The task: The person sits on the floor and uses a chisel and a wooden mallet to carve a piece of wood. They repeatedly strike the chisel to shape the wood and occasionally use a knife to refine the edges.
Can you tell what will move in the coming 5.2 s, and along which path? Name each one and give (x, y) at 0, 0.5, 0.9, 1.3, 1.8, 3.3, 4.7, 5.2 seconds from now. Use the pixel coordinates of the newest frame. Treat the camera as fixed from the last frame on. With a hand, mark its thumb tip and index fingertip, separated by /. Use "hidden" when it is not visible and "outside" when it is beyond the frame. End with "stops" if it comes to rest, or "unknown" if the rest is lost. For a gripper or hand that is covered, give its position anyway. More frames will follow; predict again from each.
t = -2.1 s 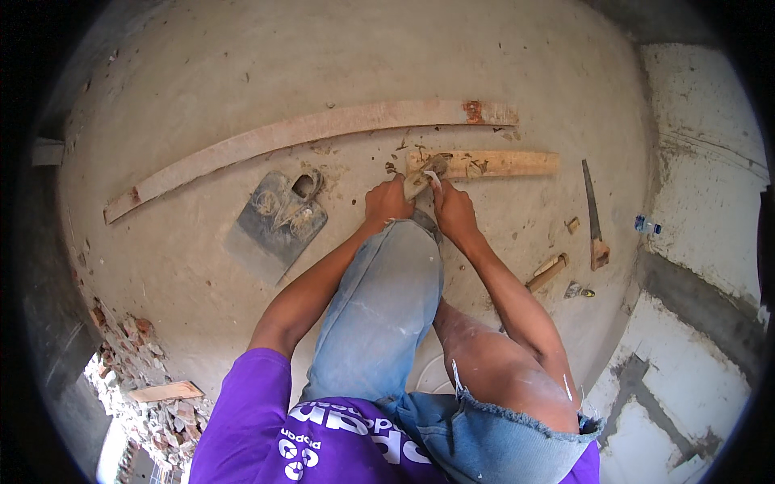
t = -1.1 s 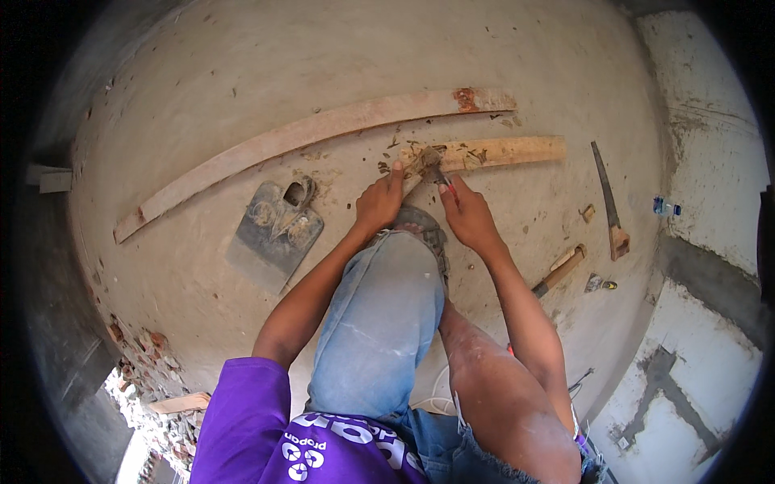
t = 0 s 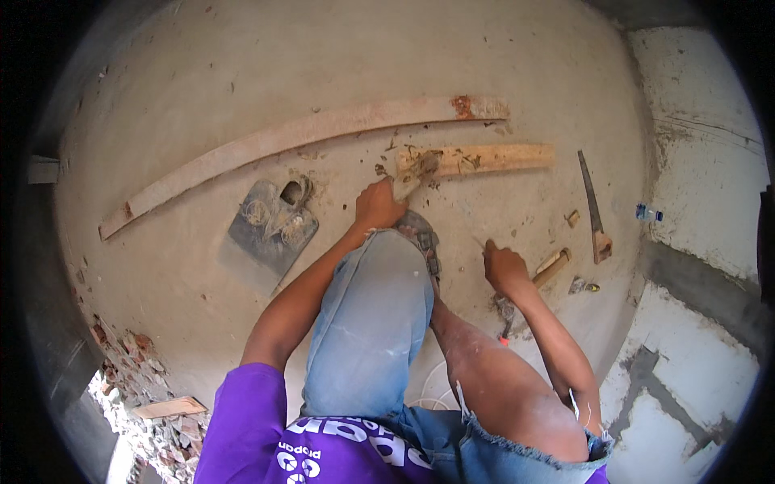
red utility knife: (487, 250) (431, 185) (429, 185) (482, 257) (454, 207) (428, 195) (432, 194) (497, 284)
left hand: (403, 202)/(390, 191) (408, 203)/(394, 190) (408, 205)/(394, 192) (411, 203)/(394, 187) (408, 168)/(389, 182) (412, 202)/(393, 181) stops
right hand: (482, 254)/(486, 245) (432, 191)/(439, 187) (433, 194)/(439, 187) (482, 254)/(485, 248) (448, 210)/(456, 210) (430, 201)/(436, 198) (430, 196)/(437, 193) (491, 277)/(495, 269)

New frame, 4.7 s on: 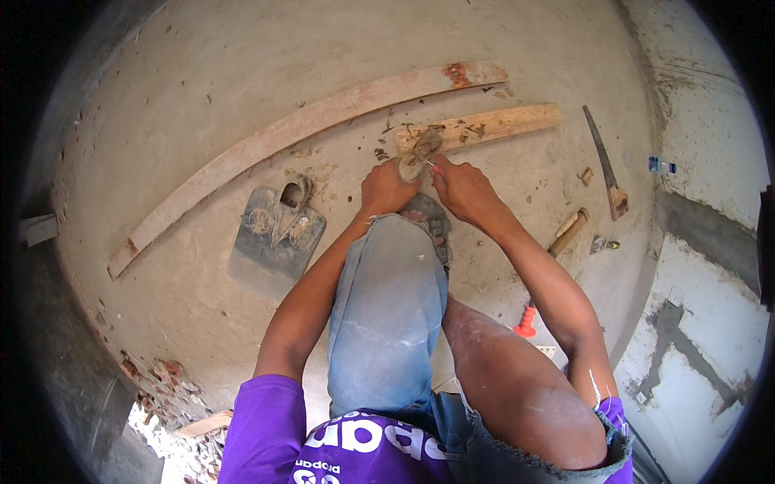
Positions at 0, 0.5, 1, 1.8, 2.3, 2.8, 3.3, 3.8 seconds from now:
red utility knife: (437, 172) (517, 253) (453, 165) (438, 174) (428, 165) stops
left hand: (417, 182)/(398, 173) (417, 183)/(400, 169) (423, 174)/(405, 148) (410, 183)/(395, 171) stops
right hand: (435, 174)/(442, 170) (510, 247)/(513, 237) (446, 165)/(448, 163) (433, 175)/(442, 173) (430, 165)/(439, 174) (430, 168)/(439, 175) (430, 168)/(440, 175) (423, 167)/(436, 175)

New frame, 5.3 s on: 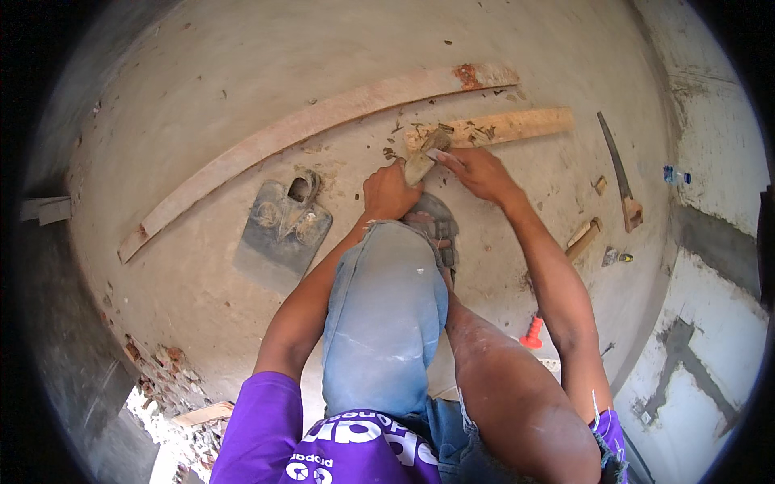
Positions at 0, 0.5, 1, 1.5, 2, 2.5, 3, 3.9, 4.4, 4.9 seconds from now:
long wooden hoe handle: (417, 167) (416, 166) (417, 165) (417, 159) (386, 185) (401, 166) (405, 171) (411, 172) stops
red utility knife: (444, 157) (447, 149) (475, 163) (473, 184) (481, 189) (465, 173) (451, 161) (443, 163) (445, 154) (454, 158)
left hand: (420, 186)/(401, 169) (420, 186)/(401, 172) (419, 185)/(401, 172) (421, 177)/(419, 156) (403, 157)/(396, 146) (412, 171)/(393, 148) (407, 193)/(393, 170) (410, 193)/(394, 172) stops
right hand: (444, 155)/(453, 164) (434, 148)/(461, 154) (453, 163)/(479, 170) (465, 164)/(459, 167) (471, 163)/(467, 172) (458, 161)/(454, 178) (442, 155)/(450, 176) (436, 160)/(445, 182) (444, 152)/(449, 171) (456, 156)/(457, 177)

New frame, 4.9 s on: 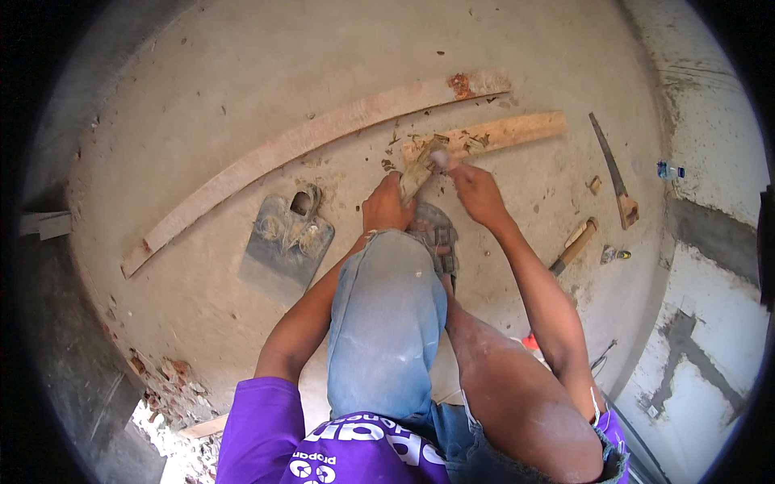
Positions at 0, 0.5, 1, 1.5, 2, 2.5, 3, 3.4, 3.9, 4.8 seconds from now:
long wooden hoe handle: (413, 179) (400, 178) (399, 179) (397, 185) (396, 184) (360, 229) (355, 239) (356, 236) (355, 252) (361, 262)
red utility knife: (452, 167) (482, 205) (481, 217) (488, 217) (486, 216) (486, 217) (495, 227) stops
left hand: (414, 199)/(398, 179) (406, 184)/(392, 159) (406, 188)/(395, 147) (401, 204)/(388, 172) (404, 199)/(390, 169) (361, 256)/(350, 230) (353, 271)/(338, 246) (356, 263)/(346, 253) (345, 277)/(345, 284) (352, 282)/(353, 284)
right hand: (453, 165)/(455, 185) (481, 204)/(473, 211) (475, 218)/(482, 206) (494, 223)/(501, 210) (487, 227)/(493, 212) (490, 239)/(496, 224) (442, 221)/(440, 190) (409, 243)/(376, 231) (460, 155)/(466, 109) (419, 184)/(427, 159)

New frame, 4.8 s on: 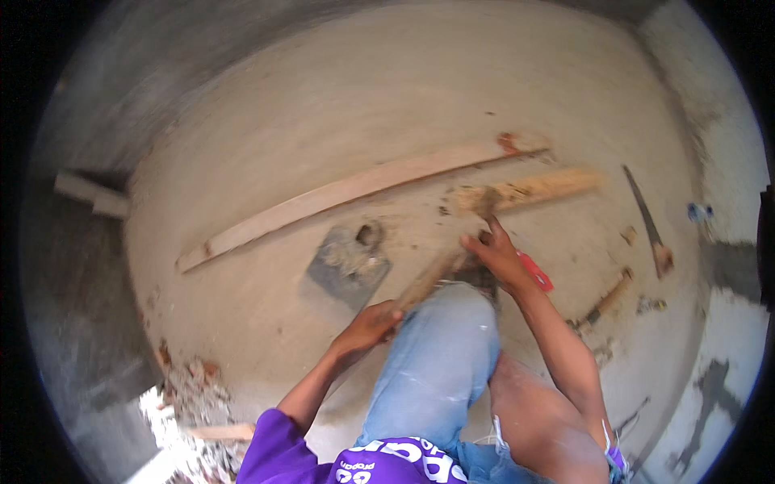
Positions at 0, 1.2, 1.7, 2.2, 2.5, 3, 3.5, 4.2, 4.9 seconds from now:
long wooden hoe handle: (412, 294) (444, 191) (448, 216) (432, 256) (433, 255) (435, 256) (359, 298) (347, 367) (218, 348)
left hand: (401, 312)/(401, 316) (425, 259)/(423, 248) (415, 261)/(413, 252) (434, 263)/(417, 263) (435, 262)/(418, 262) (439, 263)/(421, 264) (359, 304)/(357, 320) (313, 380)/(340, 406) (279, 318)/(261, 300)
right hand: (465, 227)/(473, 207) (426, 458)/(425, 458) (496, 435)/(491, 434) (506, 426)/(501, 427) (520, 418)/(516, 419) (545, 370)/(542, 370) (470, 241)/(470, 190) (382, 264)/(384, 264) (435, 221)/(429, 225)

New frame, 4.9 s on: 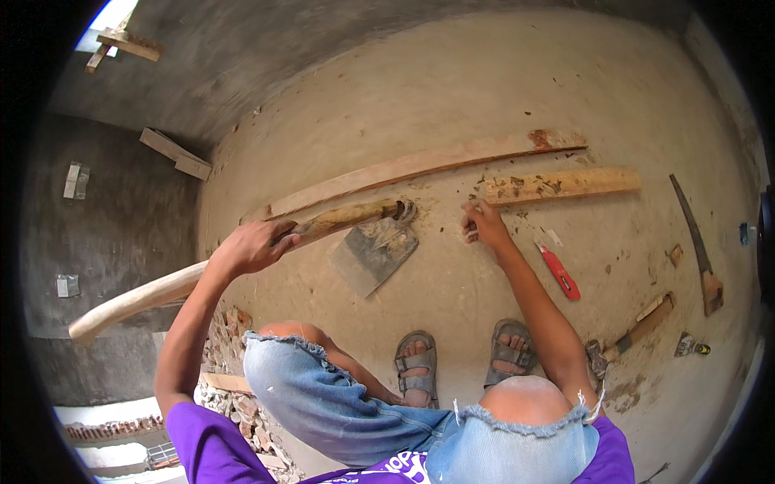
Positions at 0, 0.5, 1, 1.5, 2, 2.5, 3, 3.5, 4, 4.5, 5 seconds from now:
long wooden hoe handle: (242, 248) (252, 235) (261, 224) (279, 220) (277, 234) (278, 244) (283, 246) (282, 258) (288, 234) (313, 196) (278, 226)
metal hoe blade: (377, 250) (377, 250) (377, 250) (377, 250) (377, 250) (377, 255) (388, 250) (388, 247) (367, 264) (386, 246) (392, 250)
left hand: (298, 239)/(292, 228) (316, 223)/(307, 215) (305, 217)/(299, 211) (331, 218)/(325, 212) (330, 228)/(325, 217) (330, 239)/(320, 228) (313, 252)/(311, 228) (311, 262)/(307, 236) (371, 240)/(356, 226) (318, 280)/(308, 266) (310, 242)/(295, 210)
right hand: (466, 205)/(463, 210) (448, 235)/(446, 240) (454, 237)/(451, 240) (429, 223)/(431, 225) (419, 221)/(422, 211) (407, 222)/(393, 198) (420, 239)/(417, 210) (411, 255)/(426, 226) (469, 213)/(459, 192) (460, 216)/(442, 199) (458, 216)/(444, 199)

